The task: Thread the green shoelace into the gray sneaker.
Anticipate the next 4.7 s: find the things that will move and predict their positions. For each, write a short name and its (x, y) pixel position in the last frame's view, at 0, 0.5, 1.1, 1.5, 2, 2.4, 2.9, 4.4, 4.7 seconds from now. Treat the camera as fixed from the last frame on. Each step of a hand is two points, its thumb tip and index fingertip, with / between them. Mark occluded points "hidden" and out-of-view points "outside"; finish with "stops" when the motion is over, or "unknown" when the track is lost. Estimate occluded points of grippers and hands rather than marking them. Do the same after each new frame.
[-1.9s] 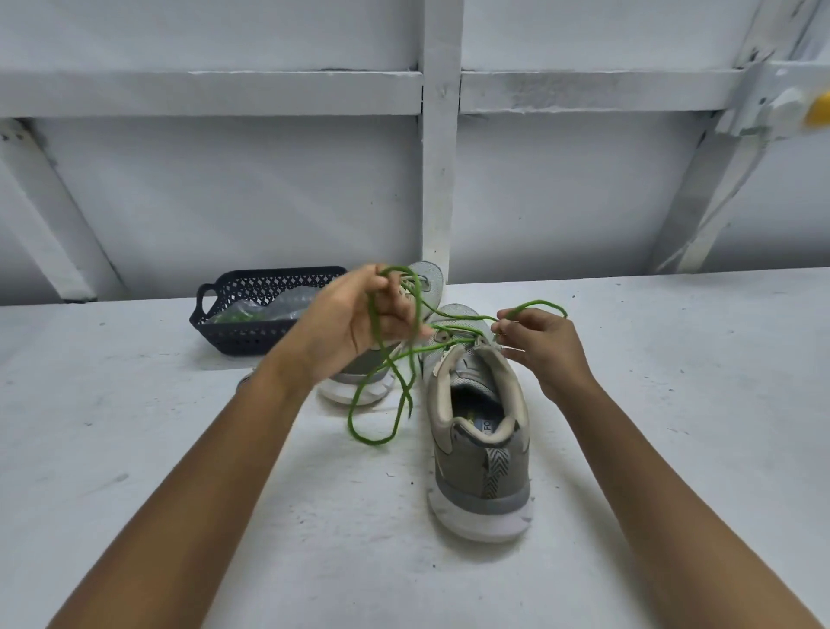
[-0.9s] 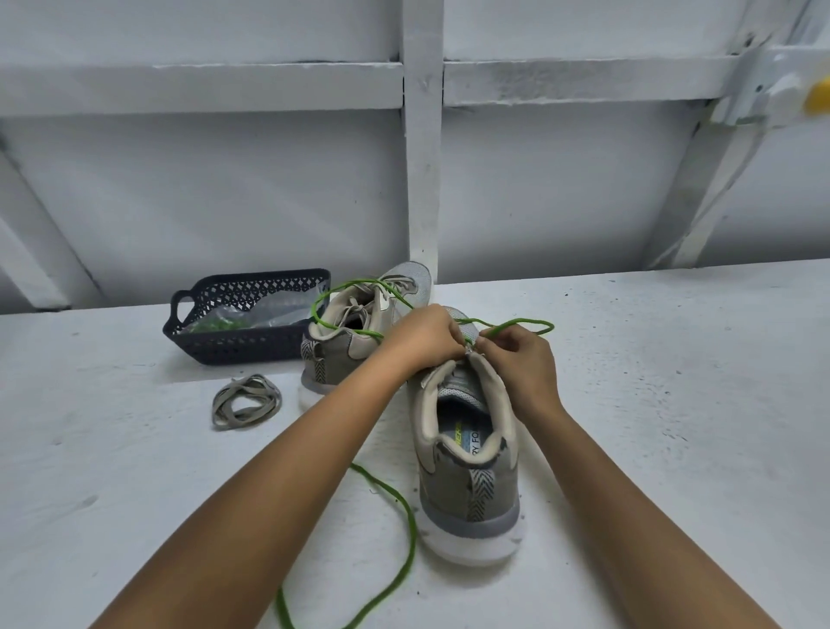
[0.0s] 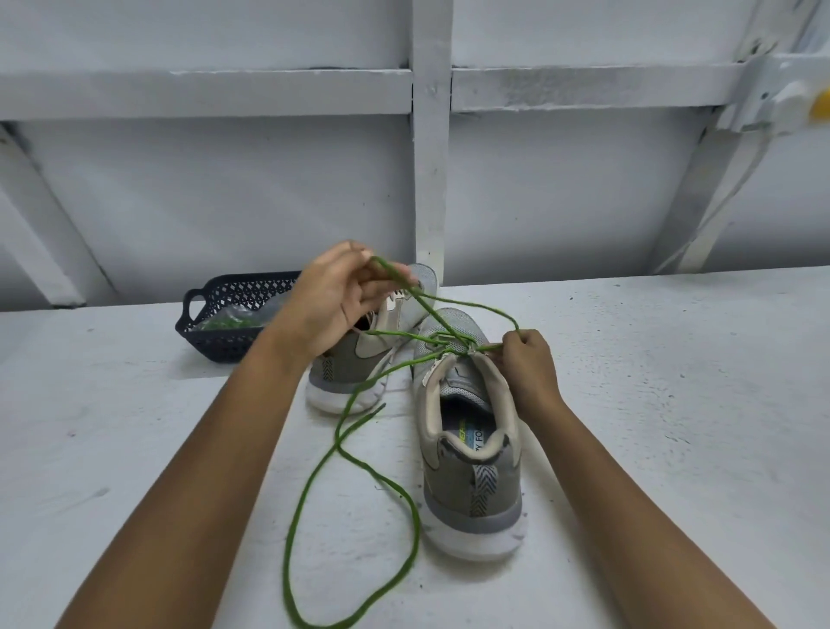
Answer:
green shoelace: (370, 383) (377, 402) (375, 395) (365, 388) (421, 459) (364, 443) (337, 487) (375, 420) (399, 412)
left hand: (373, 254)/(376, 261) (456, 331)/(460, 342) (450, 318)/(448, 328) (428, 314)/(415, 342) (458, 340)/(452, 344) (441, 366)/(446, 370) (448, 430)/(455, 436) (432, 234)/(441, 233) (406, 217)/(429, 239)
right hand: (511, 336)/(503, 338) (515, 333)/(507, 333) (508, 335)/(500, 338) (503, 331)/(494, 340) (502, 327)/(505, 342) (492, 339)/(492, 349) (489, 344)/(482, 343) (394, 379)/(394, 370) (405, 313)/(403, 337)

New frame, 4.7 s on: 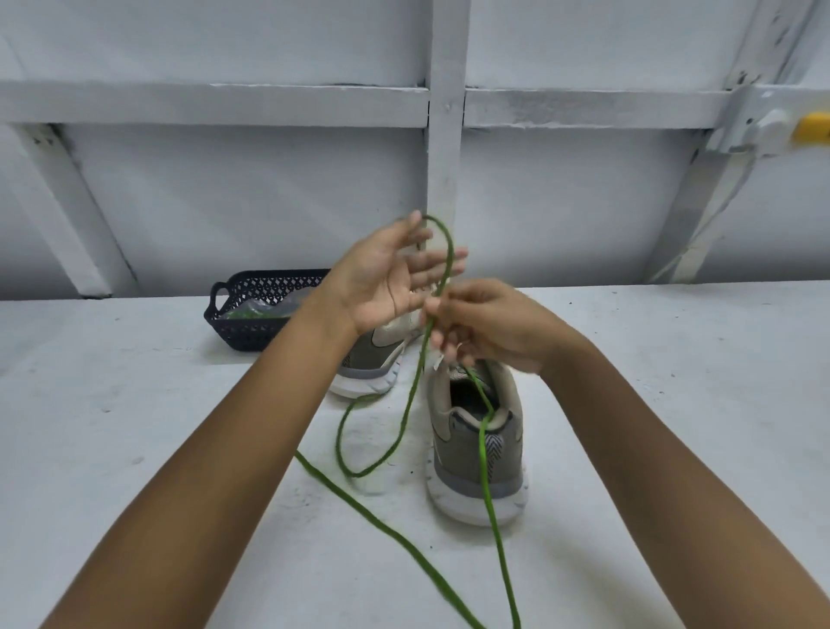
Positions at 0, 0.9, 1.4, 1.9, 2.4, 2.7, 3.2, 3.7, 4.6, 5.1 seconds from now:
green shoelace: (415, 389) (465, 361) (470, 371) (473, 381) (472, 381) (473, 384) (472, 387) (471, 388) (473, 393) (473, 396)
left hand: (425, 218)/(445, 237) (416, 225)/(436, 236) (434, 325)/(443, 320) (439, 324)/(438, 324) (435, 319)/(435, 331) (435, 317)/(435, 333) (444, 327)/(432, 359) (443, 357)/(450, 347) (433, 356)/(450, 351) (433, 357)/(446, 356)
right hand: (423, 301)/(421, 322) (428, 298)/(423, 315) (464, 260)/(456, 272) (462, 335)/(455, 339) (461, 341)/(450, 341) (457, 341)/(450, 340) (453, 346)/(448, 347) (472, 319)/(472, 339) (457, 335)/(461, 338) (449, 351)/(457, 353)

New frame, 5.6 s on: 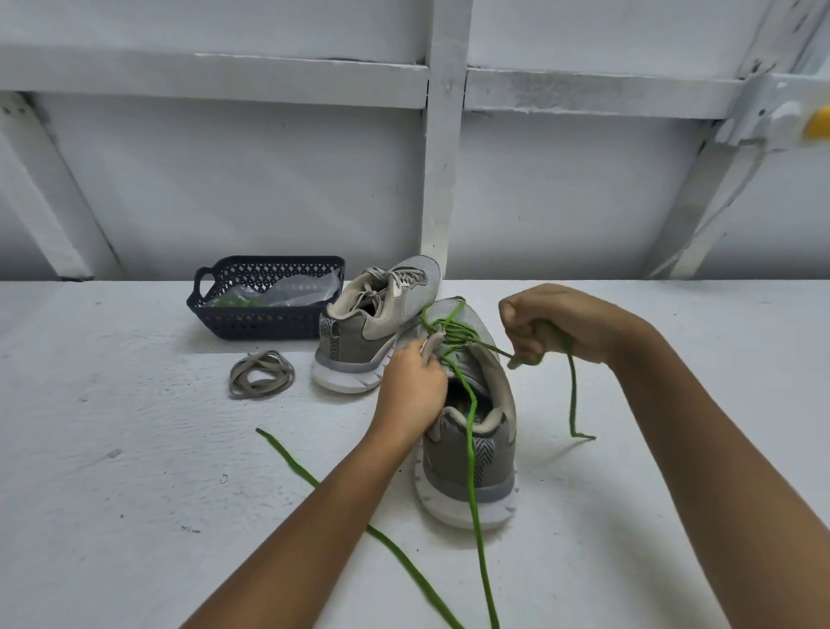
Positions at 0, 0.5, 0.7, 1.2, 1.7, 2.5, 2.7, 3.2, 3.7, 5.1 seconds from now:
green shoelace: (467, 383) (470, 391) (468, 393) (469, 393) (469, 396) (468, 401) (467, 397) (467, 389) (463, 384) (456, 389)
left hand: (426, 350)/(439, 343) (424, 355)/(436, 349) (426, 355)/(440, 348) (426, 351)/(436, 336) (426, 353)/(440, 340) (425, 351)/(435, 339) (436, 349)/(438, 339) (486, 289)/(497, 313) (380, 195)/(397, 222) (478, 338)/(458, 350)
right hand: (495, 322)/(521, 335) (447, 332)/(454, 338) (447, 340)/(452, 345) (478, 318)/(500, 337) (440, 344)/(451, 347) (466, 389)/(469, 392) (472, 287)/(473, 298) (474, 215)/(458, 215) (452, 283)/(440, 301) (486, 331)/(481, 328)

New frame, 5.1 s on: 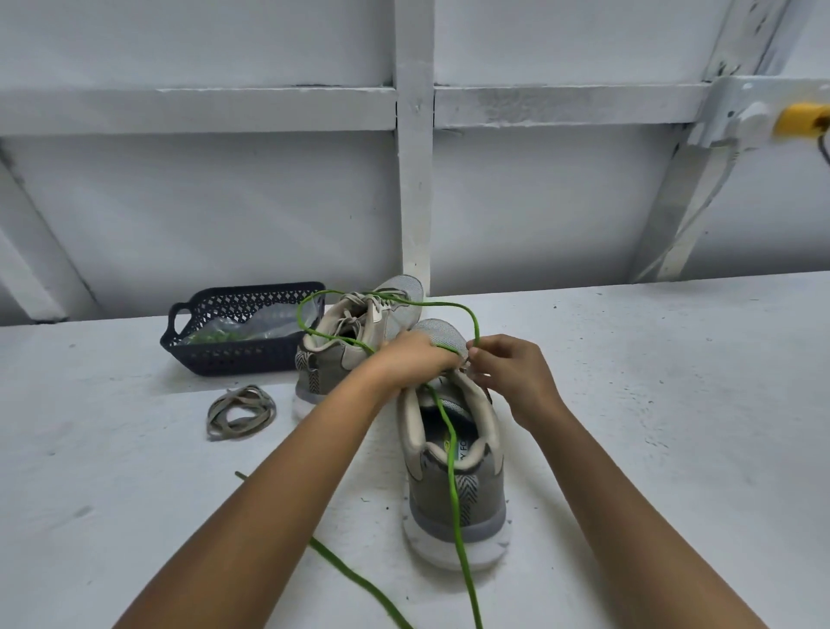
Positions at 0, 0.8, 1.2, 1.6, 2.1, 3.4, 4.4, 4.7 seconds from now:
green shoelace: (444, 415) (444, 418) (446, 419) (450, 425) (440, 397) (440, 400) (451, 418) (447, 412)
left hand: (463, 361)/(443, 374) (465, 369)/(458, 369) (445, 365)/(456, 373) (443, 346)/(445, 347) (380, 319)/(386, 333) (372, 319)/(380, 329) (436, 351)/(427, 341) (439, 340)/(439, 353)
right hand: (471, 351)/(465, 349) (470, 362)/(473, 360) (461, 361)/(456, 367) (479, 358)/(485, 372) (481, 351)/(487, 366) (467, 296)/(460, 297) (475, 336)/(472, 337) (477, 337)/(469, 338)

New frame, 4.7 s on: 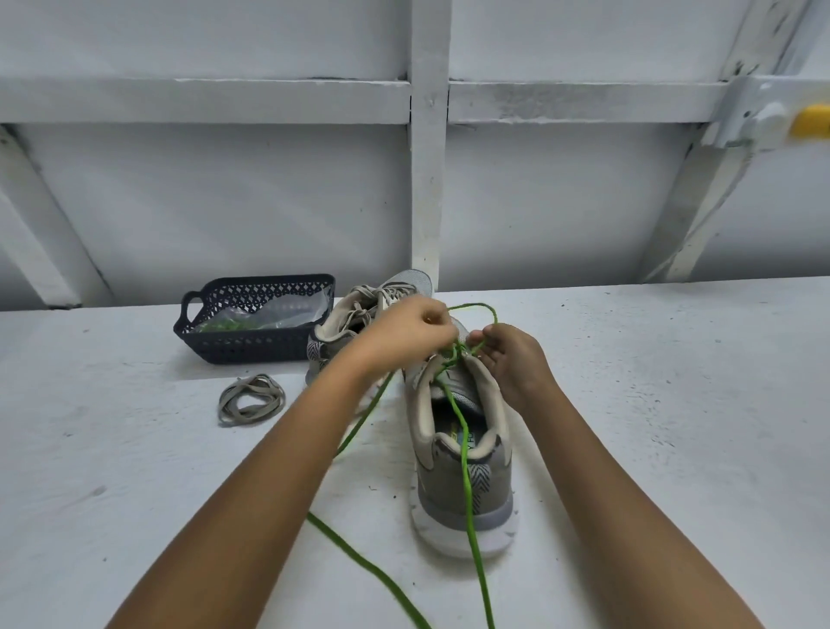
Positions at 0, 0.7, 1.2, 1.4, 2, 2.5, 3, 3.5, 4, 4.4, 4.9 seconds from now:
green shoelace: (454, 405) (454, 405) (451, 398) (448, 398) (463, 420) (458, 434) (449, 418) (420, 384) (412, 368) (423, 363) (431, 356)
left hand: (449, 332)/(448, 346) (451, 349)/(437, 344) (452, 370)/(446, 375) (442, 412)/(441, 418) (464, 406)/(475, 413) (438, 404)/(457, 403) (439, 295)/(452, 297) (443, 345)/(461, 364) (409, 219)/(431, 222) (439, 309)/(453, 315) (416, 330)/(425, 313)
right hand: (485, 332)/(478, 332) (481, 334)/(474, 335) (468, 345)/(463, 347) (466, 345)/(461, 344) (468, 395)/(454, 388) (481, 400)/(472, 404) (430, 350)/(440, 376) (498, 205)/(487, 215) (406, 326)/(393, 337) (476, 225)/(465, 246) (456, 285)/(451, 297)

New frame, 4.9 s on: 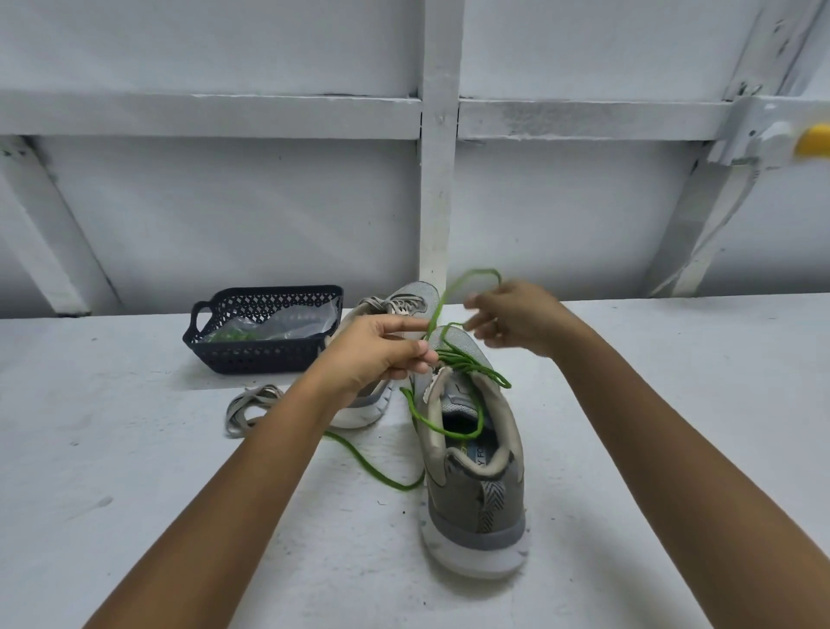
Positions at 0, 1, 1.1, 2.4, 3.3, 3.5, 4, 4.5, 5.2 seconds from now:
green shoelace: (441, 370) (443, 420) (443, 422) (486, 377) (469, 371) (483, 396) (450, 366) (467, 414) (522, 339)
left hand: (426, 343)/(435, 327) (430, 362)/(428, 357) (431, 361)/(429, 357) (423, 385)/(436, 365) (423, 382)/(435, 364) (425, 382)/(434, 363) (424, 386)/(435, 366) (426, 384)/(436, 367) (530, 347)/(526, 359)
right hand: (466, 299)/(460, 310) (445, 375)/(441, 374) (446, 376)/(442, 374) (553, 352)/(571, 360) (479, 349)/(474, 370) (515, 393)/(531, 412) (452, 370)/(458, 366) (504, 414)/(487, 440) (483, 251)/(474, 247)

